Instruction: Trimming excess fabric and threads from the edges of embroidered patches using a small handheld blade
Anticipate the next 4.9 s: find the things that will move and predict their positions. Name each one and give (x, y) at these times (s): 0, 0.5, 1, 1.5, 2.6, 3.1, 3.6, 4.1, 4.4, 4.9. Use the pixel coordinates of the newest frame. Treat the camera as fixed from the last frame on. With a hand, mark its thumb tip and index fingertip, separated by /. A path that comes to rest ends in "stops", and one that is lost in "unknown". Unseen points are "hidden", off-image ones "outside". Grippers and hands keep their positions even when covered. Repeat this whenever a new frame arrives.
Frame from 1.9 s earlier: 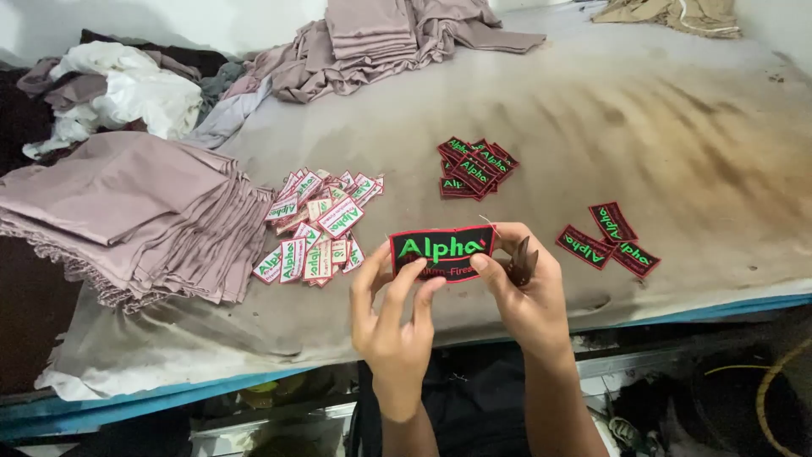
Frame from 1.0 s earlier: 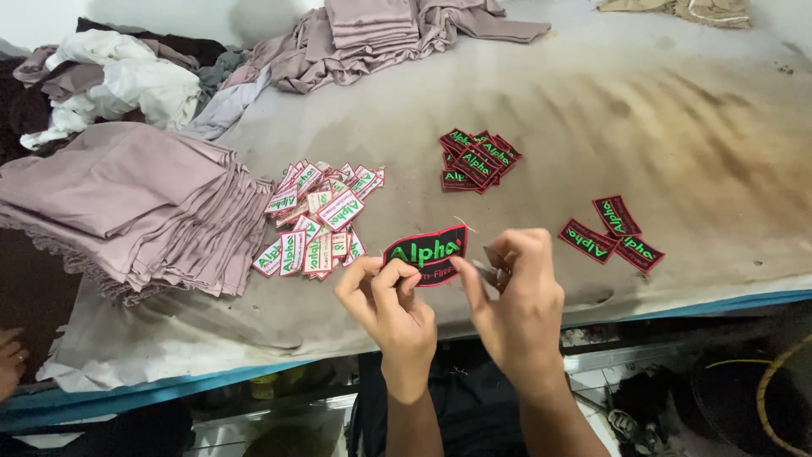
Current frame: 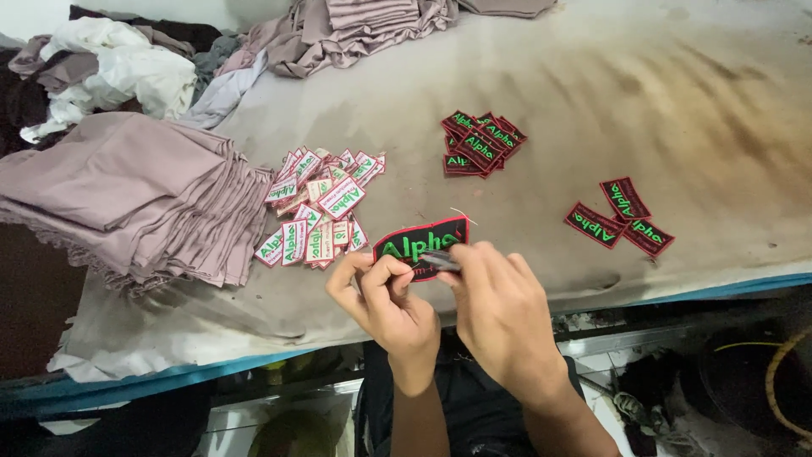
black Alpha patch with red border: (421, 250) (451, 247) (433, 263) (399, 256) (398, 262) (399, 268) (399, 267) (389, 267) (391, 266) (410, 260)
small metal thread snips: (445, 261) (532, 258) (521, 259) (628, 241) (489, 256) (462, 259) (461, 264) (465, 265) (468, 262) (465, 256)
left hand: (380, 280)/(404, 266) (343, 278)/(312, 269) (442, 269)/(442, 275) (410, 260)/(413, 269) (410, 264)/(414, 279) (410, 269)/(416, 290) (413, 271)/(410, 287) (404, 268)/(406, 282) (403, 270)/(407, 286) (414, 263)/(421, 299)
right hand: (447, 273)/(452, 262) (487, 234)/(492, 224) (470, 246)/(473, 236) (599, 203)/(570, 228) (456, 286)/(486, 257) (458, 269)/(465, 259) (461, 264)/(465, 262) (462, 269)/(472, 262) (463, 263)/(478, 260) (462, 266)/(469, 254)

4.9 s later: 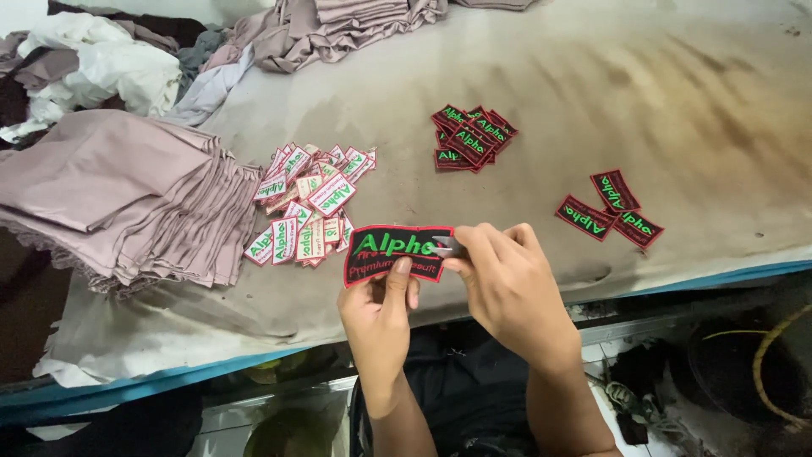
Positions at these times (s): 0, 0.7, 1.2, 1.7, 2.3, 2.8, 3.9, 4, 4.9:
black Alpha patch with red border: (397, 254) (388, 248) (379, 247) (382, 247) (383, 251) (385, 250) (376, 250) (376, 250) (372, 240)
small metal thread snips: (453, 249) (440, 272) (450, 252) (441, 258) (445, 252) (430, 267) (438, 257) (439, 256) (430, 253)
left hand: (402, 257)/(409, 293) (388, 252)/(404, 280) (382, 254)/(400, 274) (385, 255)/(385, 248) (386, 255)/(386, 249) (387, 256)/(394, 266) (373, 260)/(373, 249) (374, 259)/(371, 247) (392, 250)/(385, 240)
right hand: (449, 259)/(456, 246) (441, 278)/(449, 274) (452, 263)/(457, 257) (444, 265)/(451, 256) (451, 266)/(445, 254) (435, 273)/(442, 271) (438, 264)/(454, 261) (440, 263)/(454, 262) (432, 260)/(441, 263)

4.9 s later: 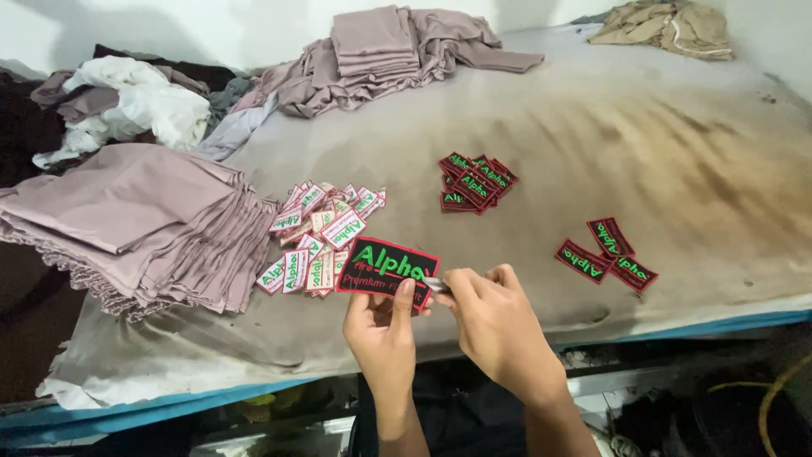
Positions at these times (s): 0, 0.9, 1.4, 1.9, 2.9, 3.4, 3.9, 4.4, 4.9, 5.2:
black Alpha patch with red border: (388, 272) (385, 275) (385, 282) (384, 280) (380, 285) (379, 283) (387, 298) (389, 303) (392, 293) (407, 292)
left hand: (406, 281)/(400, 272) (397, 279)/(393, 269) (400, 283)/(403, 295) (400, 283)/(399, 284) (398, 285)/(395, 283) (397, 282)/(398, 282) (407, 288)/(397, 288) (408, 294)/(393, 292) (399, 290)/(406, 300) (414, 290)/(422, 301)

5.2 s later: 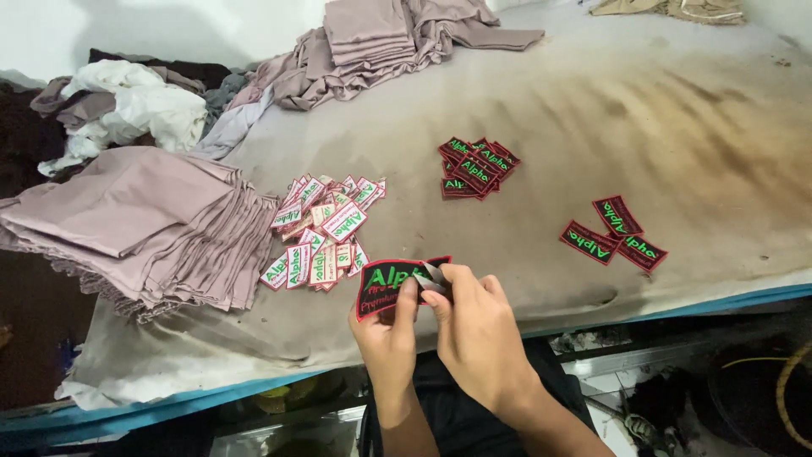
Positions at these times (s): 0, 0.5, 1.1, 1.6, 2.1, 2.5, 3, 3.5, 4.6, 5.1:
black Alpha patch with red border: (402, 283) (405, 288) (412, 274) (421, 262) (432, 260) (432, 267) (435, 269) (431, 270) (438, 268) (429, 269)
small metal thread snips: (435, 279) (436, 276) (449, 265) (432, 278) (441, 273) (442, 279) (450, 274) (445, 285) (449, 272) (438, 274)
left hand: (409, 281)/(418, 292) (420, 285)/(420, 275) (377, 288)/(409, 277) (390, 279)/(402, 268) (404, 285)/(410, 272) (408, 287)/(418, 278) (416, 286)/(432, 282) (407, 282)/(421, 281) (424, 285)/(428, 269) (416, 282)/(421, 269)
right hand: (435, 294)/(432, 281) (441, 288)/(439, 285) (451, 278)/(450, 275) (440, 287)/(439, 267) (449, 285)/(450, 260) (445, 296)/(450, 270) (454, 283)/(453, 270) (450, 298)/(451, 285) (449, 282)/(446, 271) (441, 290)/(444, 288)

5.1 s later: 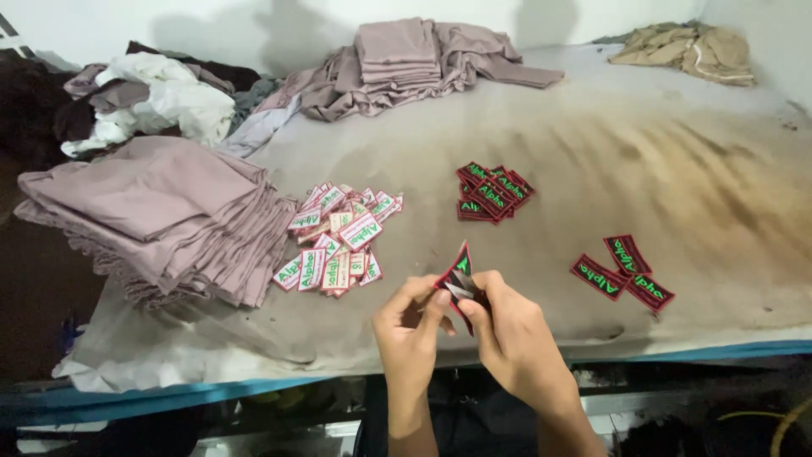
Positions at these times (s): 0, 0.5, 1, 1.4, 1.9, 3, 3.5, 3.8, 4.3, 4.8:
black Alpha patch with red border: (458, 282) (457, 283) (458, 285) (461, 291) (471, 298) (462, 289) (469, 296) (472, 303) (467, 306) (461, 317)
small metal thread snips: (464, 288) (464, 287) (462, 286) (464, 286) (472, 287) (462, 297) (469, 290) (477, 286) (481, 282) (473, 288)
left hand: (445, 292)/(449, 282) (433, 285)/(442, 277) (441, 292)/(447, 277) (442, 294)/(447, 282) (459, 304)/(465, 298) (444, 300)/(444, 288) (449, 301)/(451, 285) (449, 300)/(451, 285) (445, 298)/(456, 275) (446, 297)/(454, 285)
right hand: (467, 303)/(469, 302) (466, 299)/(475, 295) (466, 296)/(474, 292) (468, 294)/(476, 291) (477, 297)/(479, 289) (473, 297)/(476, 304) (474, 299)/(478, 290) (484, 293)/(486, 293) (481, 289)/(490, 276) (477, 292)/(480, 282)

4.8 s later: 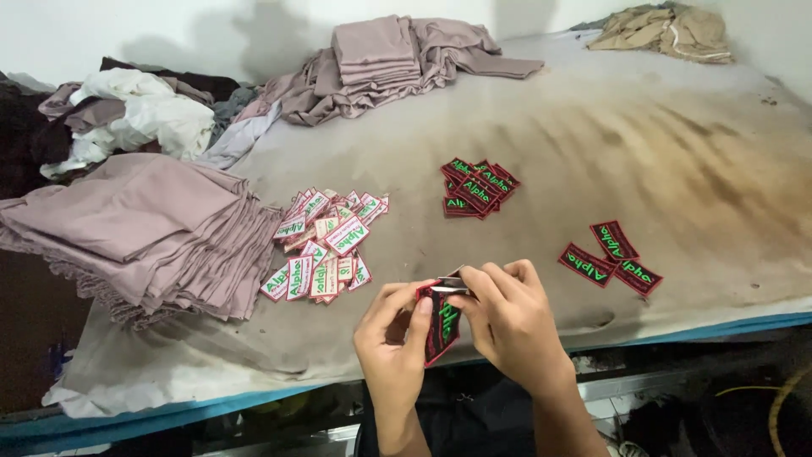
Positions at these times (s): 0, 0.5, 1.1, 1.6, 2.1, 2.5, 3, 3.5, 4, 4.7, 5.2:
black Alpha patch with red border: (441, 317) (443, 317) (440, 319) (440, 319) (440, 320) (439, 301) (432, 275) (442, 279) (439, 281) (436, 283) (433, 287)
small metal thread snips: (453, 287) (470, 292) (447, 292) (449, 287) (444, 292) (454, 280) (493, 280) (511, 286) (449, 280) (447, 289) (445, 291)
left hand: (425, 298)/(433, 286) (424, 296)/(428, 287) (424, 302)/(430, 291) (421, 297)/(422, 288) (422, 298)/(430, 291) (410, 288)/(411, 283) (399, 289)/(391, 281) (409, 289)/(414, 278) (415, 290)/(419, 284) stops
right hand: (457, 291)/(460, 280) (469, 301)/(470, 293) (451, 296)/(458, 294) (449, 293)/(460, 278) (450, 294)/(456, 288) (453, 290)/(465, 286) (464, 279)/(481, 253) (473, 276)/(490, 271) (454, 286)/(457, 278) (451, 298)/(458, 283) (450, 295)/(453, 283)

